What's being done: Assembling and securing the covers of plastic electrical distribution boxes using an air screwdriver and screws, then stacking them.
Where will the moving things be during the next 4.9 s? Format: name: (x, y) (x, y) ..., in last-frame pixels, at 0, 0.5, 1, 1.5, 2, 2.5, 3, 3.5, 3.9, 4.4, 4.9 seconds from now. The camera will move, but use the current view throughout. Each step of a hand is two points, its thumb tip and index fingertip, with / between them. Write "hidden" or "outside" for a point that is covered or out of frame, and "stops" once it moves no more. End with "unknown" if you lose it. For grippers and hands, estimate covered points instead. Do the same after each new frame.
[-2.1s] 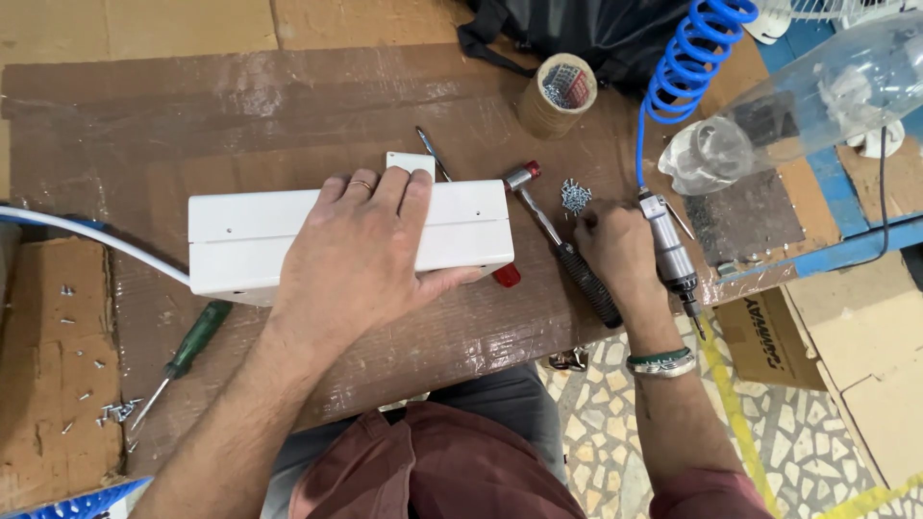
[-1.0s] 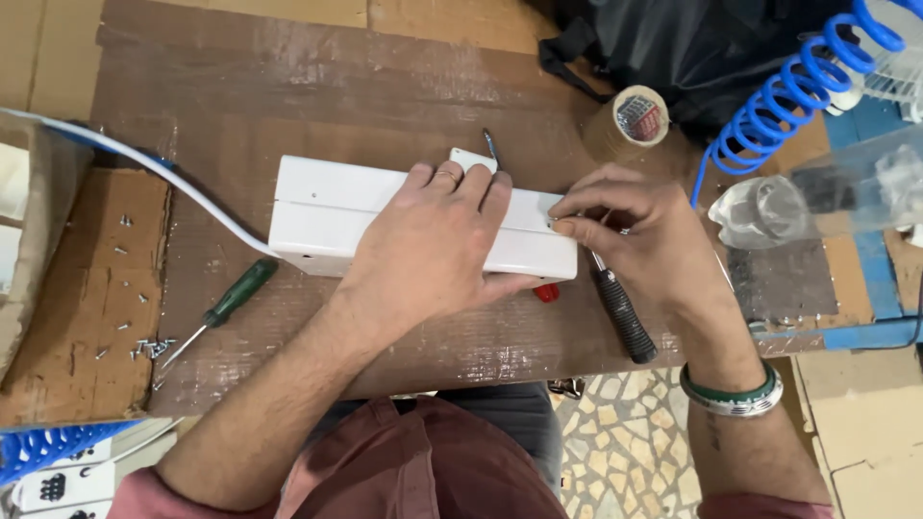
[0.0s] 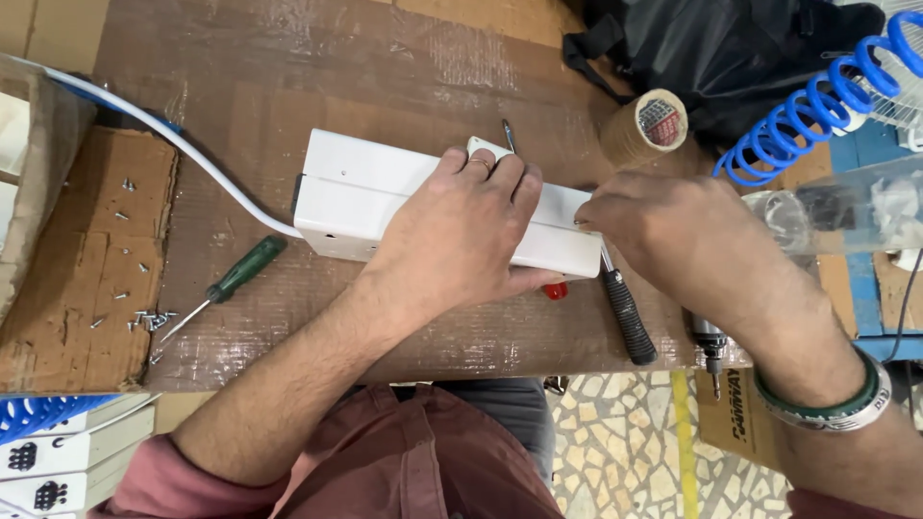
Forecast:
silver air screwdriver: (707, 330) (707, 330) (707, 330) (707, 330) (707, 330) (707, 330) (707, 330) (707, 330) (707, 330) (728, 264) outside
left hand: (553, 272)/(513, 180) (558, 272)/(508, 187) (557, 268)/(508, 185) (552, 267)/(511, 180) (557, 269)/(518, 174) (559, 266)/(518, 163) (562, 262)/(520, 161) (554, 266)/(521, 163) (559, 263)/(522, 159) (571, 258)/(565, 179) (558, 221)/(569, 213)
right hand: (614, 230)/(593, 217) (624, 232)/(606, 223) (596, 229)/(580, 216) (589, 234)/(593, 201) (599, 225)/(591, 211) (593, 225)/(589, 210) (623, 211)/(627, 195) (555, 269)/(573, 236) (599, 271)/(616, 267) (701, 271)/(715, 265) (757, 118)/(772, 61)

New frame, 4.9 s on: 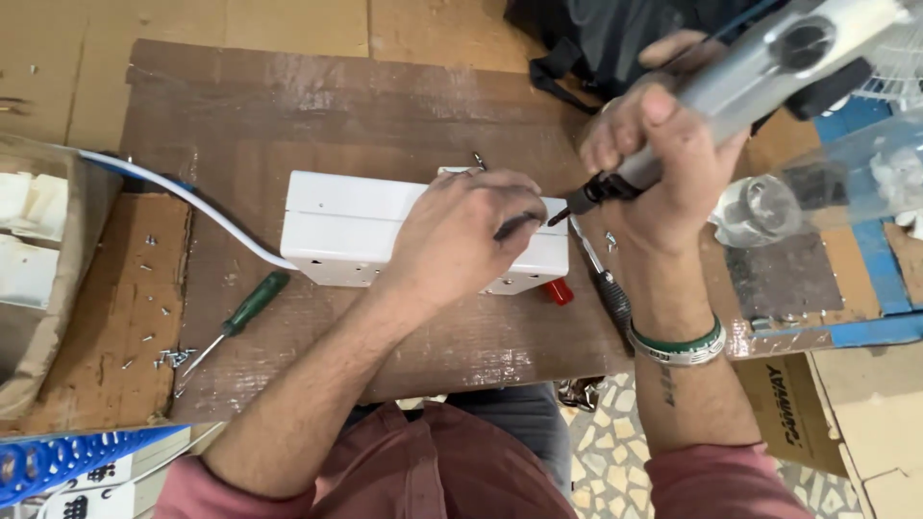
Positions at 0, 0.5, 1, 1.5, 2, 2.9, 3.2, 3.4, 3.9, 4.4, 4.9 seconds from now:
silver air screwdriver: (728, 94) (701, 95) (652, 91) (653, 107) (663, 108) (675, 152) (671, 153) (669, 148) (770, 128) (865, 299) outside
left hand: (525, 225)/(535, 216) (534, 228)/(536, 216) (544, 226)/(544, 214) (544, 224)/(548, 222) (540, 293)/(543, 209) (536, 282)/(535, 219) (534, 278)/(531, 223) (534, 279)/(533, 222) (546, 269)/(541, 193) (651, 251)/(648, 262) (668, 320)/(672, 318)
right hand: (654, 101)/(660, 52) (625, 147)/(606, 86) (580, 119)/(575, 62) (578, 132)/(576, 69) (568, 149)/(603, 76) (566, 185)/(600, 137) (565, 190)/(607, 113) (563, 182)/(597, 141) (648, 143)/(685, 77) (769, 295)/(779, 311) (825, 277)/(837, 258)

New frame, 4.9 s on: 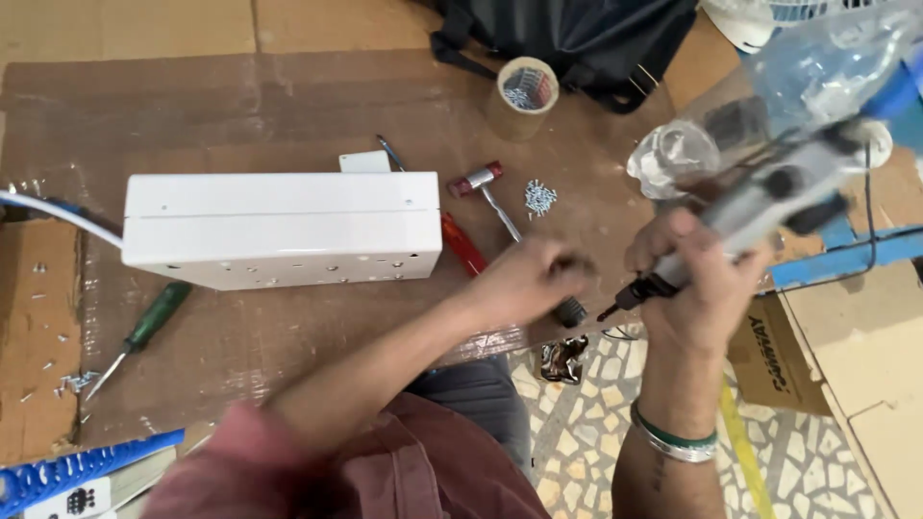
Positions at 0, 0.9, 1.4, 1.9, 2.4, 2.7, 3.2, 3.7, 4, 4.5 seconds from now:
white distribution box with cable: (281, 228) (281, 228) (281, 228) (281, 228) (281, 228) (303, 257) stops
silver air screwdriver: (750, 213) (148, 240) (172, 265) (196, 261) (75, 193) (26, 152) (18, 150) (78, 136) (76, 140) (40, 156)
small silver screw: hidden (159, 375) (168, 367) (182, 357) (65, 326) (31, 283) (18, 291) (64, 283) (63, 286) (41, 293)
left hand: (570, 286)/(577, 283) (183, 387)/(95, 327) (187, 379)/(101, 315) (152, 375)/(163, 301) (58, 336)/(58, 288) (73, 263)/(137, 230) (52, 265)/(135, 242) (61, 262)/(130, 238) (47, 266)/(129, 239) (46, 264)/(130, 234)
right hand: (677, 220)/(691, 197) (128, 223)/(80, 134) (181, 252)/(105, 167) (228, 320)/(137, 179) (149, 222)/outside outside outside/(45, 151) (32, 106)/(17, 58) (38, 111)/(1, 53) outside/(13, 112)

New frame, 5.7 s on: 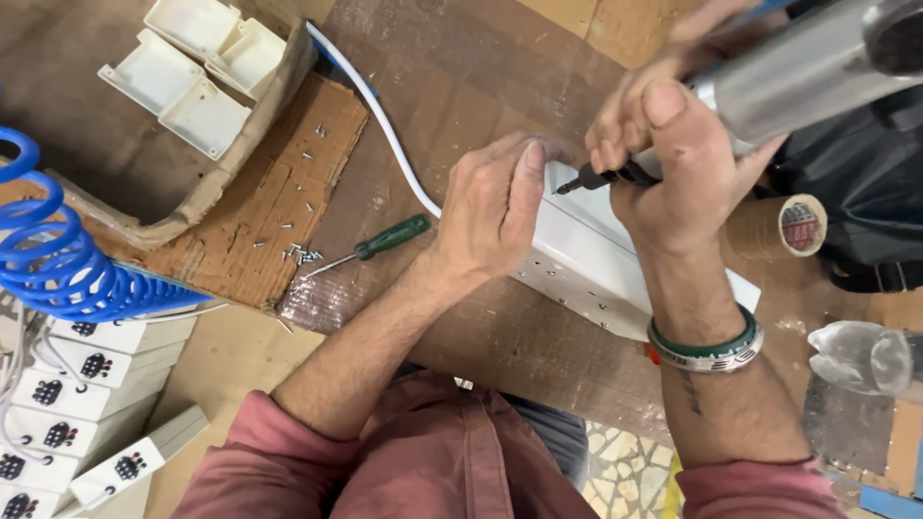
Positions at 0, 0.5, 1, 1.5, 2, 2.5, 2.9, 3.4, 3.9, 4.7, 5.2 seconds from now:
white distribution box with cable: (627, 258) (638, 255) (669, 260) (673, 266) (671, 267) (651, 324) (611, 355) (586, 362) (633, 305) (660, 331) (646, 329)
silver air screwdriver: (779, 84) (804, 81) (831, 59) (832, 66) (834, 56) outside (814, 385) (844, 416) stops
small silver screw: (554, 193) (560, 189) (571, 185) (579, 187) hidden hidden hidden hidden hidden hidden hidden
left hand: (537, 153)/(566, 160) (540, 148)/(569, 158) (542, 146)/(568, 151) (538, 147)/(565, 148) (533, 139)/(551, 149) (507, 225)/(523, 198) (498, 293)/(470, 248) (521, 334)/(482, 285) (509, 323)/(517, 225) (691, 402)/(654, 288) (687, 407)/(675, 291)
right hand: (655, 86)/(693, 38) (643, 87)/(694, 40) (621, 89)/(673, 59) (610, 90)/(647, 68) (593, 81)/(614, 68) (839, 210)/(867, 160) (777, 399)/(830, 389) (671, 371)/(648, 419) (649, 375)/(704, 358) (769, 373)/(738, 336) (808, 392)/(742, 336)

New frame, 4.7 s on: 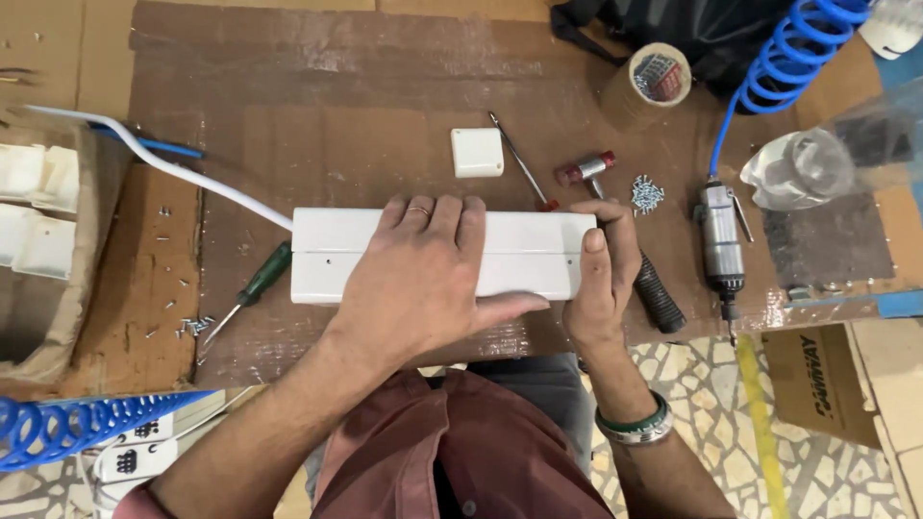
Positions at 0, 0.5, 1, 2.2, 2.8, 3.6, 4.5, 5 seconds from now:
red-tipped mallet with black grip: (635, 259) (635, 259) (647, 259) (672, 398) (591, 389) (614, 226) stops
small silver screw: hidden hidden hidden hidden hidden hidden (595, 268) (572, 268)
left hand: (543, 304)/(462, 211) (556, 309)/(494, 203) (562, 308)/(497, 206) (560, 311)/(501, 208) (569, 307)/(503, 208) (572, 311)/(506, 206) (562, 314)/(502, 208) (559, 311)/(504, 209)
right hand: (596, 240)/(573, 216) (643, 240)/(584, 214) (627, 288)/(645, 274) (618, 385)/(605, 369) (574, 399)/(554, 398) (658, 229)/(667, 219) (602, 284)/(597, 260) (598, 281)/(576, 266)

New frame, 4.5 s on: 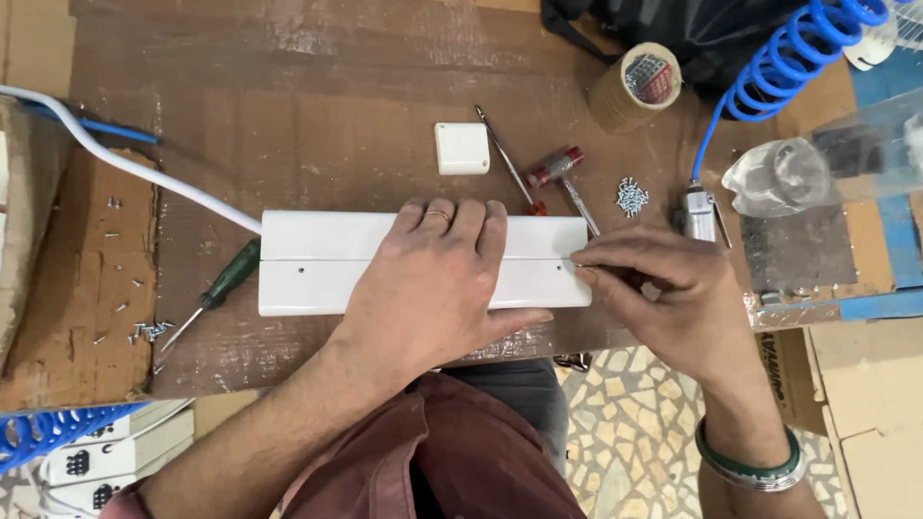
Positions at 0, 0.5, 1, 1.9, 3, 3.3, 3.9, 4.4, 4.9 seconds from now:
silver air screwdriver: (699, 221) (699, 221) (699, 221) (699, 221) (699, 221) (699, 221) (699, 221) (705, 225) (776, 211)
small silver screw: (577, 265) (552, 266) (561, 267) (565, 271) (559, 265) (565, 263) stops
left hand: (543, 313)/(480, 205) (541, 310)/(482, 205) (546, 307)/(483, 211) (548, 311)/(488, 213) (551, 313)/(491, 211) (554, 308)/(492, 206) (547, 307)/(494, 200) (554, 298)/(484, 205) (554, 296)/(482, 204)
right hand: (584, 282)/(579, 258) (581, 279)/(558, 265) (581, 283)/(568, 260) (583, 288)/(581, 251) (584, 275)/(576, 262) (585, 270)/(583, 254) (581, 271)/(581, 254) (684, 232)/(737, 233) (693, 233)/(721, 197)

